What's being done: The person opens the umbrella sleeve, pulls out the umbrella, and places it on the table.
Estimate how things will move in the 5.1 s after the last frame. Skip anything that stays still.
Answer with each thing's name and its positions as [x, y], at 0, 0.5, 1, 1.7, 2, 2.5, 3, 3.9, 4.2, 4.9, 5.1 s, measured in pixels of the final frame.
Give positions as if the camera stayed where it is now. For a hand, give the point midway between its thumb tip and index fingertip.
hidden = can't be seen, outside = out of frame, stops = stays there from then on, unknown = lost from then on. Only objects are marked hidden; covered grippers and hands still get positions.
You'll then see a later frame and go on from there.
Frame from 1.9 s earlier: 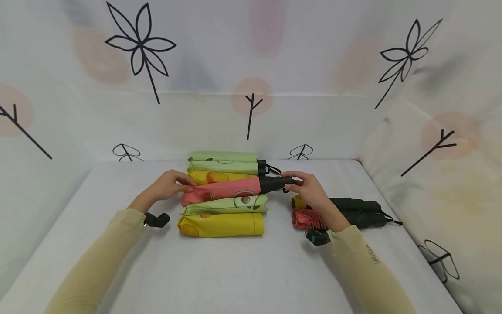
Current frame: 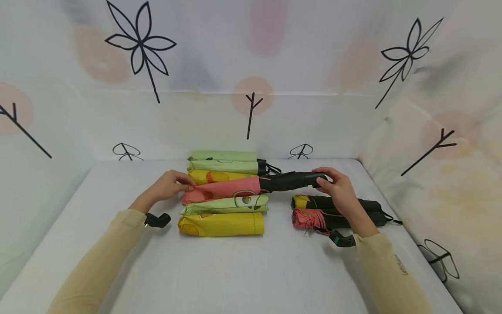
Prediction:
black and pink folded umbrella: [289, 181] [294, 181] [300, 180] [309, 179] [315, 179] [326, 182] [328, 186] stops
left hand: [200, 188] [200, 188] [200, 188] [201, 188] [200, 188] [200, 188] [200, 188] [200, 188] [201, 188] [199, 180] [198, 177]
right hand: [323, 175] [331, 174] [341, 173] [358, 173] [366, 174] [377, 176] [379, 180] [372, 190] [370, 192] [370, 188] [366, 183]

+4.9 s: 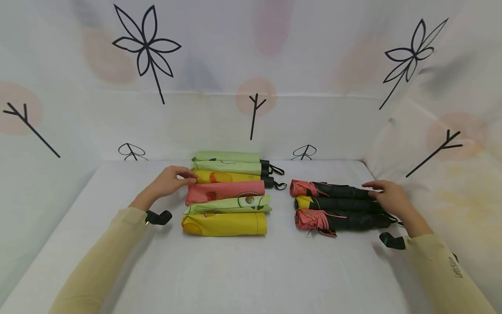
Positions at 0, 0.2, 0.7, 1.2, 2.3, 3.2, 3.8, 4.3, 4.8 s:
black and yellow folded umbrella: [268, 182] [268, 182] [268, 182] [268, 182] [266, 181] [269, 176] [269, 170] stops
left hand: [202, 181] [202, 177] [208, 169] [218, 176] [216, 176] [214, 177] stops
right hand: [374, 189] [369, 184] [330, 171] [288, 170] [275, 181] [280, 174] [282, 168] [281, 167] [286, 164]

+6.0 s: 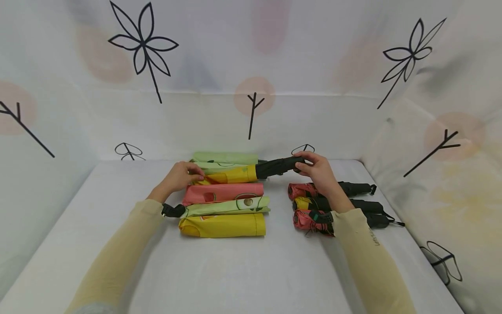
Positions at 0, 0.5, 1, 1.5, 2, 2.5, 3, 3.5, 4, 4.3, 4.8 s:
black and yellow folded umbrella: [278, 166] [280, 166] [285, 167] [291, 167] [296, 166] [303, 167] [314, 168] [326, 170] [326, 173] stops
right hand: [303, 159] [306, 160] [315, 160] [327, 157] [338, 156] [350, 157] [362, 159] [374, 162] [370, 165] [370, 167] [365, 169]

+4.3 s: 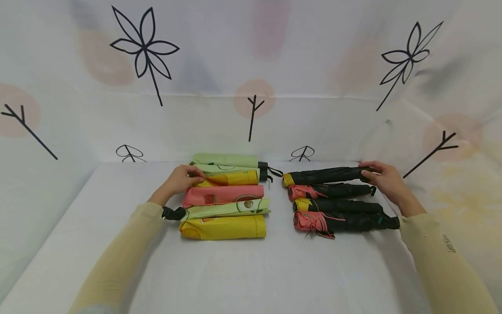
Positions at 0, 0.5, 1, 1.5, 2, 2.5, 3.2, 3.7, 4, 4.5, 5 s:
left hand: [210, 180] [210, 180] [210, 180] [210, 180] [211, 180] [209, 172] [212, 165] [213, 168] stops
right hand: [369, 168] [365, 170] [362, 174] [360, 179] [362, 178] [349, 166] [301, 165] [288, 163] [285, 164] [277, 172] [274, 175]

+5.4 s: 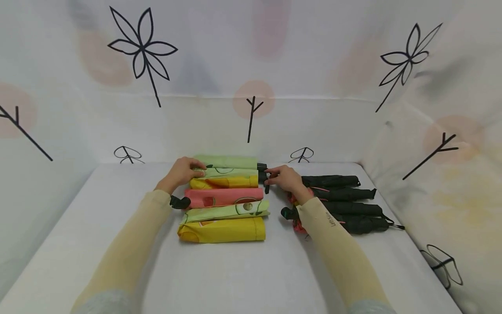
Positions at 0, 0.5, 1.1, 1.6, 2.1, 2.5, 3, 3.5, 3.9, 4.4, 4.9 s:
black umbrella with yellow-orange tip: [263, 177] [263, 178] [263, 178] [263, 178] [265, 172] [265, 169] [265, 167] [266, 167] [268, 168] [270, 168] [272, 169]
right hand: [272, 177] [272, 179] [273, 178] [271, 179] [275, 172] [274, 167] [270, 166] [275, 164] [280, 165] [285, 166] [291, 164]

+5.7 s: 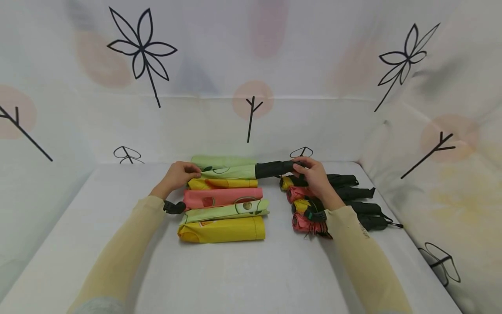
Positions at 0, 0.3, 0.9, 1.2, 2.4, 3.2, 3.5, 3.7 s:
black umbrella with yellow-orange tip: [276, 168] [278, 168] [282, 168] [285, 167] [307, 162] [320, 164] stops
right hand: [300, 162] [304, 162] [314, 161] [321, 160] [352, 160] [367, 157] [361, 158] [358, 157]

